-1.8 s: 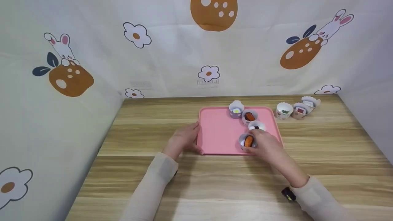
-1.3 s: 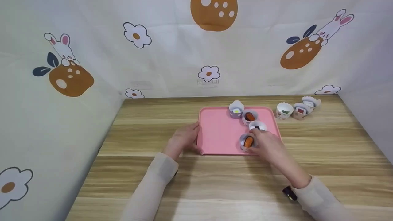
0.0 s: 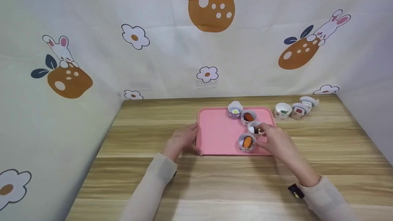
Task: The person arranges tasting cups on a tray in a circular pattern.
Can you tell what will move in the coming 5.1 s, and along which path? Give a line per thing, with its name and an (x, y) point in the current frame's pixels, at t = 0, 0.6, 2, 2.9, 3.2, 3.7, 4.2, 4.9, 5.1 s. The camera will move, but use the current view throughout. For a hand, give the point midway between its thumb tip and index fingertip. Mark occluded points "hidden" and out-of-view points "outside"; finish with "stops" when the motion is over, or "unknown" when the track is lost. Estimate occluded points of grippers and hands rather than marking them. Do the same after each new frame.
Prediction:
right hand: (254, 137) (260, 132) (276, 124) (287, 120) (290, 117) (296, 112) (308, 105) (321, 96) (321, 96)

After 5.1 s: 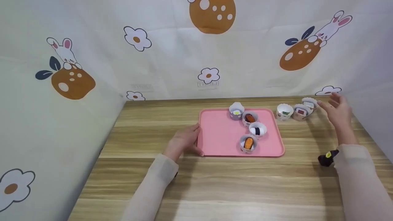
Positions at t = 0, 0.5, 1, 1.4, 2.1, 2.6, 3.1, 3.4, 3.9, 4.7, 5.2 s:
paper cup with white square sushi: (309, 104) (309, 104) (309, 104) (309, 104) (311, 104) (311, 104) (311, 105) (311, 105) (311, 105) (318, 102) (321, 102)
right hand: (323, 97) (323, 102) (317, 106) (314, 106) (311, 106) (311, 106) (311, 107) (310, 107) (311, 107) (316, 104) (318, 104)

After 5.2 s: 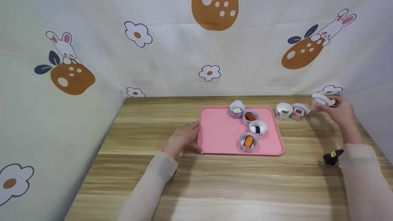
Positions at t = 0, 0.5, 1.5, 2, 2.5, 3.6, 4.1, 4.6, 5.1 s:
paper cup with white square sushi: (322, 102) (322, 102) (301, 105) (290, 107) (279, 110) (255, 117) (247, 119) (238, 124) (234, 130)
right hand: (319, 103) (317, 104) (299, 106) (289, 109) (278, 111) (253, 117) (244, 119) (235, 125) (230, 131)

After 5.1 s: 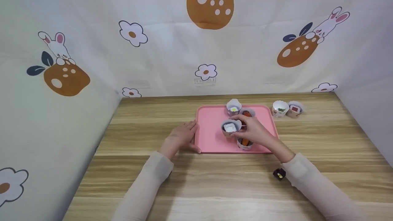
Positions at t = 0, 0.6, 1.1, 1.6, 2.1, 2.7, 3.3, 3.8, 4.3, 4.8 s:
paper cup with white square sushi: (231, 128) (229, 136) (228, 140) stops
right hand: (228, 129) (225, 138) (225, 142) (226, 142) (228, 138) (239, 124) (265, 107) (286, 97) (296, 97) (297, 100)

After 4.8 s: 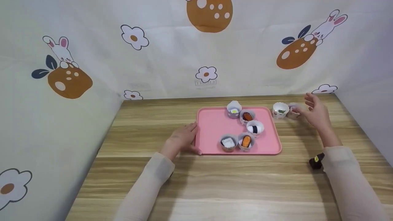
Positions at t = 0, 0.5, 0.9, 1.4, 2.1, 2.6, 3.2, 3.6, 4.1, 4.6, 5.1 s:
paper cup with red-centered sushi: (295, 110) (295, 110) (296, 111) (296, 111) (298, 111) (300, 107) (300, 106) (296, 105) (286, 105) (274, 108) (264, 110)
right hand: (297, 101) (295, 106) (294, 109) (293, 111) (296, 110) (298, 107) (297, 104) (293, 105) (284, 105) (272, 107) (262, 110)

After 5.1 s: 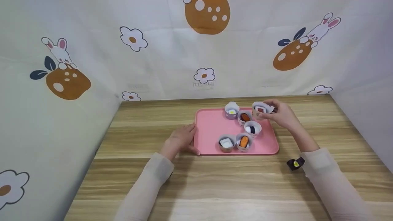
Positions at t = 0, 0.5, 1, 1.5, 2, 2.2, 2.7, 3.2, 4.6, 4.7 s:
paper cup with red-centered sushi: (261, 110) (253, 112) (244, 114) (233, 116) (227, 119) (224, 121) (221, 124) (218, 127) stops
right hand: (259, 110) (250, 112) (241, 114) (231, 116) (224, 119) (221, 120) (217, 123) (215, 127) stops

